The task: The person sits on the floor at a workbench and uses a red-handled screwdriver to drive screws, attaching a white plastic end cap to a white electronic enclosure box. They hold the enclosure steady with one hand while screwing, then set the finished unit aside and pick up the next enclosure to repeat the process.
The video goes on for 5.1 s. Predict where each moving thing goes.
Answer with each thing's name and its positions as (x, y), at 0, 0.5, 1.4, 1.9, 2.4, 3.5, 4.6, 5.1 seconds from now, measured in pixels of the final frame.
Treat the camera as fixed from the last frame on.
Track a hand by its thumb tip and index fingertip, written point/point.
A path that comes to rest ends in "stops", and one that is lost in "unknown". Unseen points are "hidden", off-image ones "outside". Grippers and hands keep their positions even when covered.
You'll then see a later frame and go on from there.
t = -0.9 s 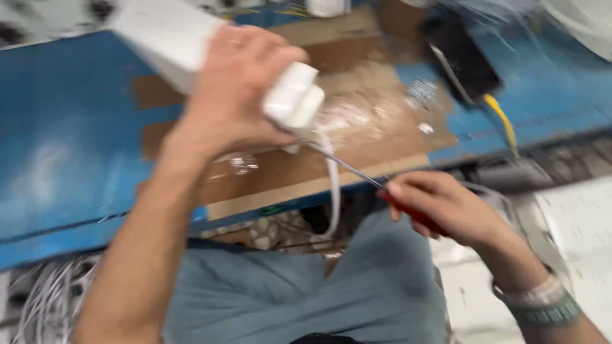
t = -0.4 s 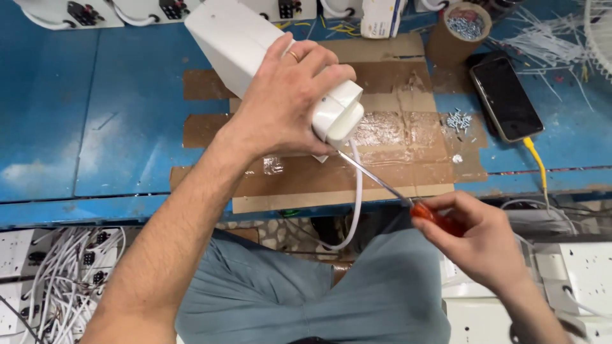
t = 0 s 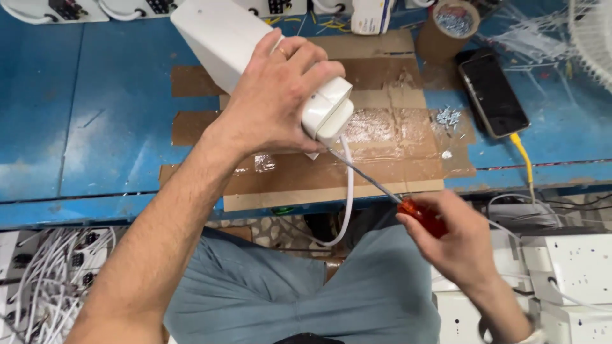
white enclosure box with end cap and cord: (260, 69) (257, 76) (259, 72) (258, 76) (252, 75) (255, 75) (240, 78) (239, 76)
red-handled screwdriver: (388, 193) (386, 201) (387, 202) (390, 199) (416, 170) (423, 171) (405, 173) (414, 162)
left hand: (315, 152)/(338, 76) (314, 150)/(336, 78) (332, 145)/(336, 76) (328, 147)/(334, 78) (324, 142)/(330, 78) (327, 146)/(331, 78) (316, 148)/(318, 82) (321, 142)/(317, 79)
right hand: (402, 220)/(408, 203) (404, 222)/(410, 212) (406, 222)/(411, 219) (409, 217)/(412, 214) (431, 197)/(440, 185) (448, 189)/(437, 187) (430, 194)/(428, 183) (435, 178)/(434, 178)

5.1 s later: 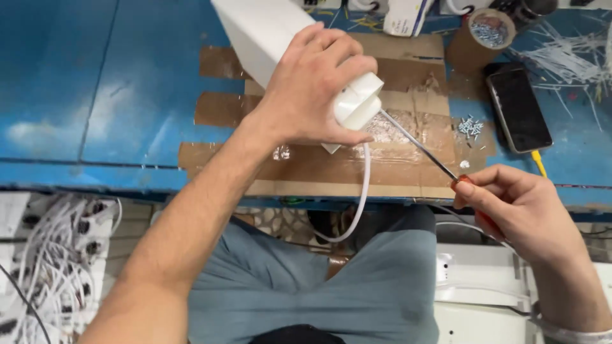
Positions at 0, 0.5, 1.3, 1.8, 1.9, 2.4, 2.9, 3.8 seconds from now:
white enclosure box with end cap and cord: (292, 59) (287, 57) (337, 76) (297, 57) (300, 60) (299, 61) (301, 60) (304, 56)
red-handled screwdriver: (444, 169) (435, 164) (446, 176) (408, 206) (404, 201) (394, 201) (401, 191) (407, 190)
left hand: (360, 137)/(370, 73) (355, 132)/(363, 72) (372, 132)/(388, 79) (365, 121)/(371, 69) (364, 122)/(371, 69) (364, 126)/(373, 75) (366, 125)/(374, 74) (372, 118)/(375, 70)
right hand: (464, 188)/(462, 188) (454, 174)/(456, 193) (468, 214)/(470, 204) (420, 235)/(428, 218) (418, 232)/(425, 216) (413, 221)/(419, 211) (412, 215)/(428, 200) (426, 213)/(426, 205)

